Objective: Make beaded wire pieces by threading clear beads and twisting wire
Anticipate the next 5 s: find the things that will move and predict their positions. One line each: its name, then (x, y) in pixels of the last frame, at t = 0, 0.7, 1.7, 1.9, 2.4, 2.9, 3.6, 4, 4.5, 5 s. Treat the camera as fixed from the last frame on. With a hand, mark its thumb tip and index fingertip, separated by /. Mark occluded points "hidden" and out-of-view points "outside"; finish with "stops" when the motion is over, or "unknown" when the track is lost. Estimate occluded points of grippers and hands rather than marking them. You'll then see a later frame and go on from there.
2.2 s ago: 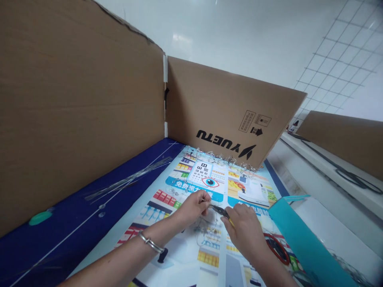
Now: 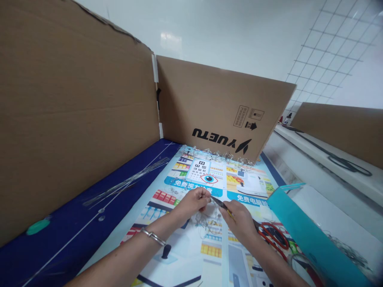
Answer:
yellow-handled pliers: (225, 207) (226, 206) (225, 205) (225, 206) (232, 203) (230, 201) (231, 203) stops
right hand: (224, 209)/(224, 208) (225, 207)/(224, 208) (226, 209)/(227, 202) (225, 209)/(227, 204) (232, 205)/(231, 196) (231, 204)/(231, 199) (232, 206)/(235, 204) (229, 209)/(233, 209) (235, 207)/(235, 209) (234, 206)/(236, 207)

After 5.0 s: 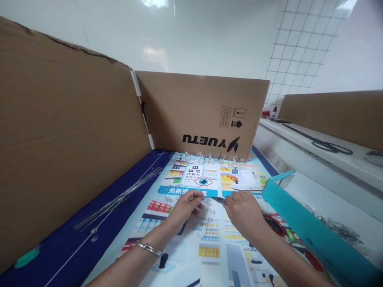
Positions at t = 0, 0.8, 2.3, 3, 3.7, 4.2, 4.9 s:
yellow-handled pliers: (223, 202) (220, 204) (217, 206) (216, 209) (224, 204) (227, 197) (228, 196)
wire piece with clear beads: (203, 214) (204, 216) (202, 217) (202, 220) (208, 218) stops
left hand: (203, 197)/(203, 196) (202, 196)/(202, 199) (202, 199)/(203, 200) (205, 201)/(205, 200) (208, 204)/(207, 202) (204, 201)/(206, 201) (202, 198)/(206, 205)
right hand: (226, 203)/(228, 204) (220, 206)/(223, 204) (222, 209)/(215, 203) (217, 211)/(216, 209) (220, 205)/(218, 205) (224, 199)/(223, 202) (223, 199)/(223, 201)

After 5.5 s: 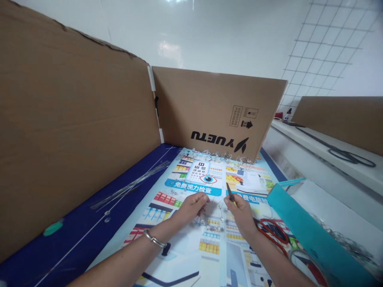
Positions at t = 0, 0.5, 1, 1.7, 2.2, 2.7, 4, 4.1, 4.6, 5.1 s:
yellow-handled pliers: (232, 197) (229, 201) (229, 201) (228, 202) (229, 201) (228, 201) (232, 199) (233, 199) (230, 202) (228, 204)
left hand: (207, 197)/(210, 204) (207, 197)/(209, 204) (208, 197)/(210, 204) (208, 197)/(210, 204) (208, 197)/(210, 204) (208, 197)/(210, 204) (207, 195)/(212, 203) (207, 195)/(212, 203) (214, 206)/(214, 209) (214, 204)/(214, 209)
right hand: (227, 199)/(226, 201) (225, 202)/(224, 204) (225, 203)/(224, 204) (225, 204)/(223, 204) (225, 202)/(224, 203) (225, 203)/(224, 204) (227, 201)/(227, 202) (227, 201)/(227, 202) (225, 205)/(224, 205) (223, 206)/(222, 207)

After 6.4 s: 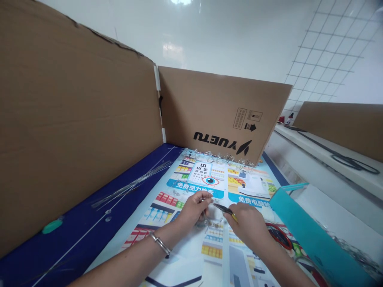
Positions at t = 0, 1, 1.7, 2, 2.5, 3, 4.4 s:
right hand: (227, 213)/(232, 215) (225, 215)/(231, 221) (225, 214)/(230, 225) (225, 215)/(229, 221) (226, 214)/(229, 222) (227, 214)/(231, 221) (229, 217)/(233, 220)

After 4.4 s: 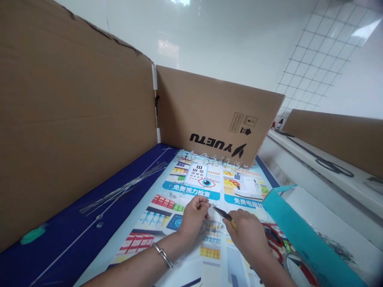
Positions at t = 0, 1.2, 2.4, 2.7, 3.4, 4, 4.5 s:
yellow-handled pliers: (227, 216) (224, 215) (222, 220) stops
wire piece with clear beads: (210, 218) (209, 219) (211, 227) (212, 227) (209, 225) stops
left hand: (210, 203)/(209, 203) (211, 204)/(210, 203) (212, 210)/(213, 213) (210, 208)/(211, 212) (209, 205)/(208, 207) stops
right hand: (227, 218)/(231, 221) (225, 217)/(228, 221) (223, 224)/(227, 226) stops

